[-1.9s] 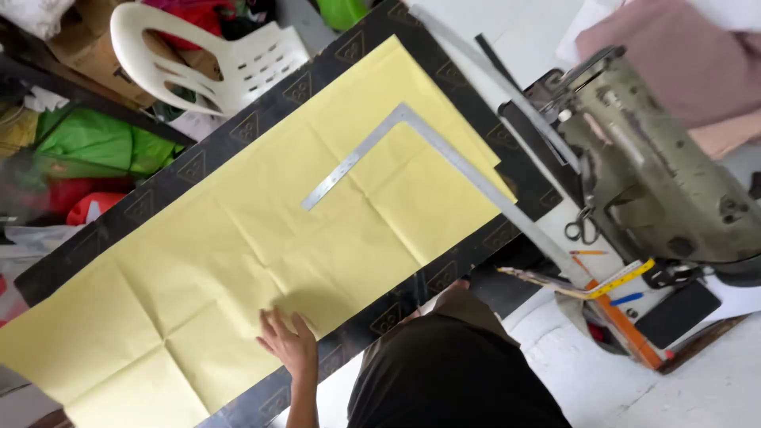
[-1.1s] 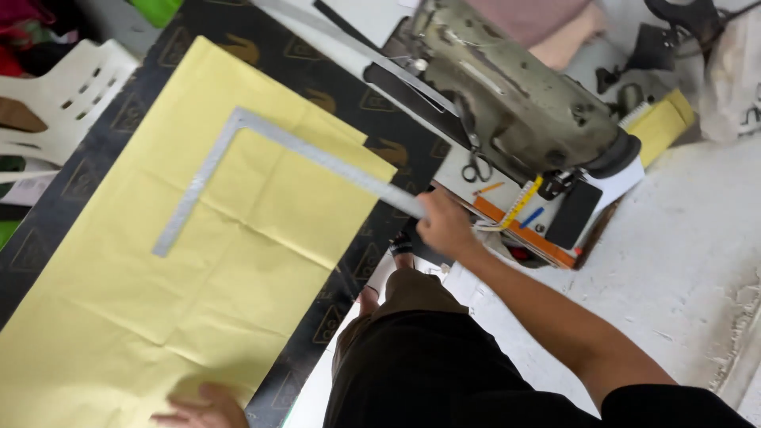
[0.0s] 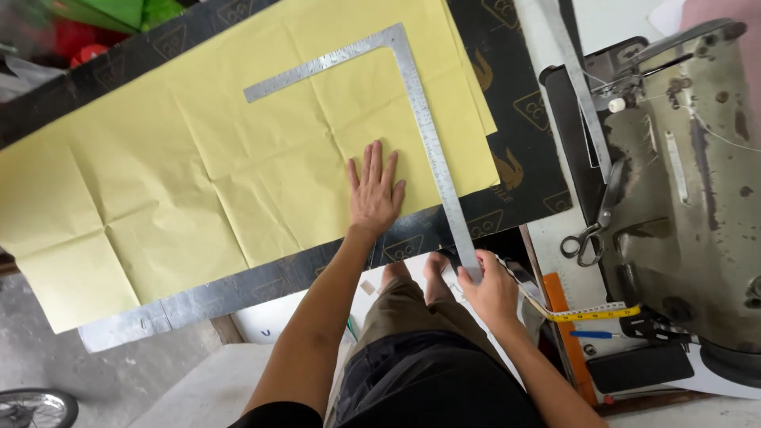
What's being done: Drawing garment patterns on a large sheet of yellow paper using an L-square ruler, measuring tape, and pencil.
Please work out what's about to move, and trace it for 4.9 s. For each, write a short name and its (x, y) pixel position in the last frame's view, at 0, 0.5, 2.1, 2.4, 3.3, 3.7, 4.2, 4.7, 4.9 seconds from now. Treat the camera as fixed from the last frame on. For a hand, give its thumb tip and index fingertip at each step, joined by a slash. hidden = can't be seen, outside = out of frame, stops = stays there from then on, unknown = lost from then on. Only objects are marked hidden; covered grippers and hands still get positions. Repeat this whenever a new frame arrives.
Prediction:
metal L-square ruler: (423, 117) (447, 158) (447, 170) (447, 170) (447, 170) (440, 150) (442, 149) (440, 144) (437, 142)
white note paper: hidden hidden hidden (544, 131) (548, 82) stops
left hand: (406, 182)/(397, 152) (437, 159)/(429, 128) (447, 164)/(441, 128) (445, 161)/(437, 126) (446, 154)/(434, 122) stops
right hand: (462, 274)/(481, 258) (477, 295)/(493, 276) outside (568, 150)/(566, 151) (495, 189)/(494, 183) (464, 260)/(483, 240) (468, 259)/(483, 240) stops

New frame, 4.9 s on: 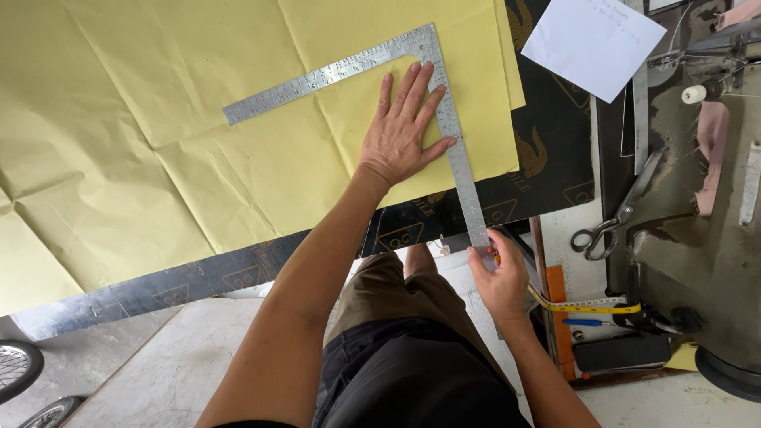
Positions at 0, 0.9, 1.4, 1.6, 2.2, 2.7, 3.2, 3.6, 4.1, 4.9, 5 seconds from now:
metal L-square ruler: (451, 122) (446, 107) (446, 107) (446, 107) (449, 119) (299, 176) (218, 195) (216, 193) (204, 200) stops
orange pencil: (495, 253) (546, 155) outside (424, 2) hidden hidden hidden hidden hidden hidden hidden
left hand: (459, 139)/(443, 83) (459, 134)/(445, 79) (460, 137)/(446, 79) (460, 137)/(446, 80) (457, 142)/(448, 83) (316, 185)/(297, 129) (246, 206)/(220, 157) (239, 204)/(216, 156) (237, 200)/(211, 156) (243, 206)/(217, 160) (244, 206)/(220, 161)
right hand: (471, 251)/(487, 231) (571, 132)/(537, 138) outside/(418, 2) outside/(419, 11) (466, 240)/(493, 236) (358, 273)/(371, 265) (275, 281)/(292, 279) (277, 283)/(293, 281) (300, 278)/(291, 281) (199, 123)/(208, 133) (255, 210)/(270, 217)

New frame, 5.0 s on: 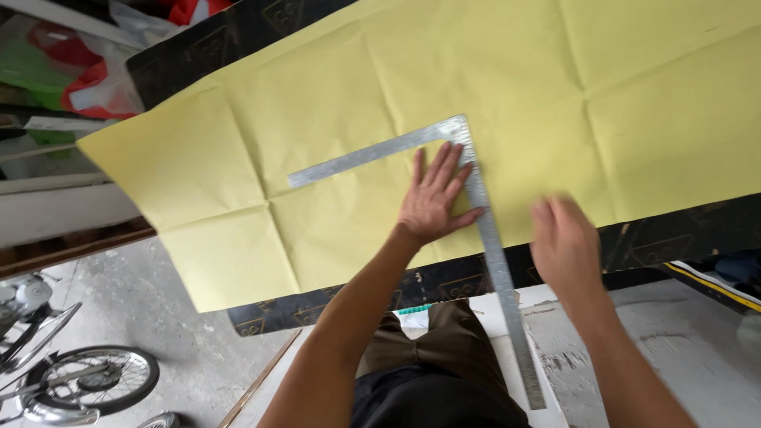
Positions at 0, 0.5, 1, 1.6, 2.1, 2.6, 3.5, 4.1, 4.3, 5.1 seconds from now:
metal L-square ruler: (480, 202) (420, 213) (298, 244) (302, 249) (305, 245) (304, 245) (295, 260) (327, 203) (301, 189) (301, 199)
left hand: (485, 211)/(473, 165) (421, 232)/(414, 180) (304, 256)/(286, 213) (292, 268)/(284, 228) (290, 268)/(283, 227) (289, 267)/(282, 228) (300, 266)/(288, 227) (278, 257)/(273, 225) (278, 234)/(263, 211) (281, 204)/(238, 213)
right hand: (538, 207)/(542, 217) (449, 326)/(465, 319) (330, 334)/(345, 329) (334, 338)/(344, 323) (337, 337)/(349, 322) (331, 338)/(344, 323) (250, 187)/(259, 196) (410, 294)/(408, 271) (407, 194)/(391, 175) (482, 133)/(485, 115)

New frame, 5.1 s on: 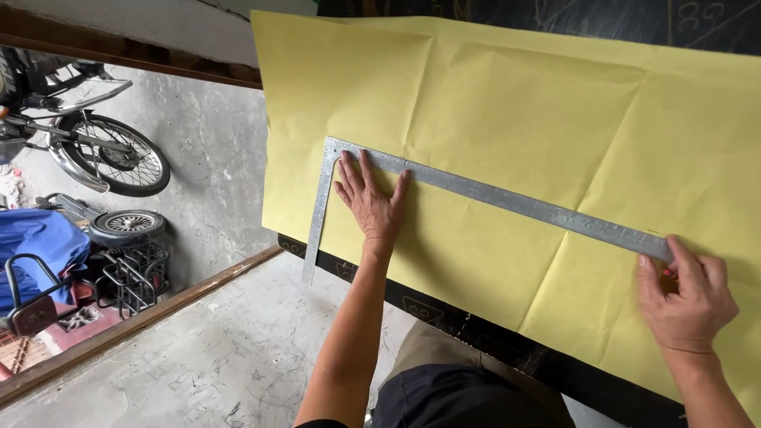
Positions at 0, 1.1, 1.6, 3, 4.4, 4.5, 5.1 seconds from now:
metal L-square ruler: (422, 174) (416, 168) (423, 177) (416, 165) (431, 184) (475, 199) (675, 259)
orange pencil: (668, 272) (683, 282) (683, 291) (424, 135) (608, 276) (658, 303) outside
left hand: (407, 173)/(360, 150) (409, 170)/(362, 150) (412, 177)/(359, 154) (441, 173)/(361, 145) (437, 130)/(394, 98) (428, 126)/(386, 91) (654, 257)/(622, 222)
right hand: (651, 251)/(673, 241) (660, 259)/(687, 241) (664, 260)/(685, 249) (418, 134)/(419, 127) (601, 278)/(618, 268) (650, 307)/(668, 294) outside

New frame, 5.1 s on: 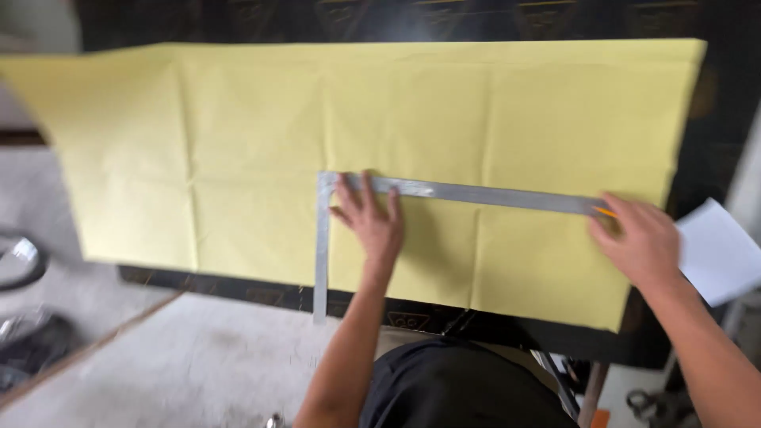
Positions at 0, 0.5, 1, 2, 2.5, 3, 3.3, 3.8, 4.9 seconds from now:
metal L-square ruler: (410, 188) (421, 192) (424, 192) (414, 189) (414, 189) (414, 189) (400, 204) (383, 203) (503, 293)
orange pencil: (608, 213) (648, 218) (660, 218) (596, 184) (670, 190) outside (588, 241) hidden hidden
left hand: (394, 190)/(364, 171) (405, 191)/(349, 182) (406, 192)/(349, 184) (422, 190)/(353, 178) (414, 197)/(347, 186) (408, 193)/(345, 185) (313, 221)/(299, 220) (294, 225)/(280, 214) (490, 257)/(500, 240)
right hand: (598, 215)/(605, 195) (623, 225)/(639, 206) (640, 222)/(655, 204) (603, 189)/(593, 176) (375, 182)/(376, 185) outside (591, 249)/(586, 234) (490, 250)/(507, 222) (492, 403)/(497, 411)

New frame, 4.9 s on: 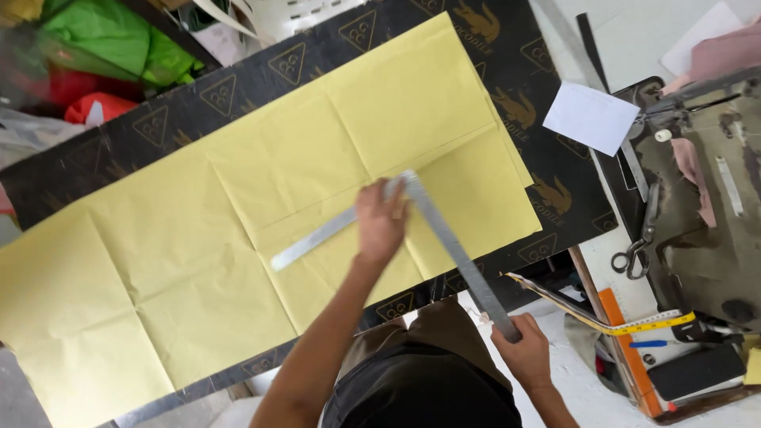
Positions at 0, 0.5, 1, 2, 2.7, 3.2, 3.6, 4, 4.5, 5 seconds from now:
metal L-square ruler: (440, 226) (459, 201) (460, 200) (466, 202) (460, 199) (460, 199) (429, 132) (431, 129) (420, 120) (419, 117)
orange pencil: hidden hidden hidden hidden (473, 173) (483, 227) (491, 272) (493, 293) (493, 279) (497, 278)
left hand: (407, 199)/(403, 180) (466, 204)/(438, 166) (466, 202)/(439, 162) (463, 201)/(437, 160) (464, 198)/(439, 158) (465, 200)/(438, 161) (463, 201)/(440, 163) (461, 180)/(440, 138) stops
right hand: (496, 330)/(505, 335) (496, 303)/(506, 311) (495, 289)/(498, 291) (498, 297)/(507, 304) (472, 179)/(475, 170) (541, 308)/(535, 314) (503, 279)/(494, 277) (503, 294)/(493, 293) (500, 280)/(491, 276) (505, 278)/(497, 274)

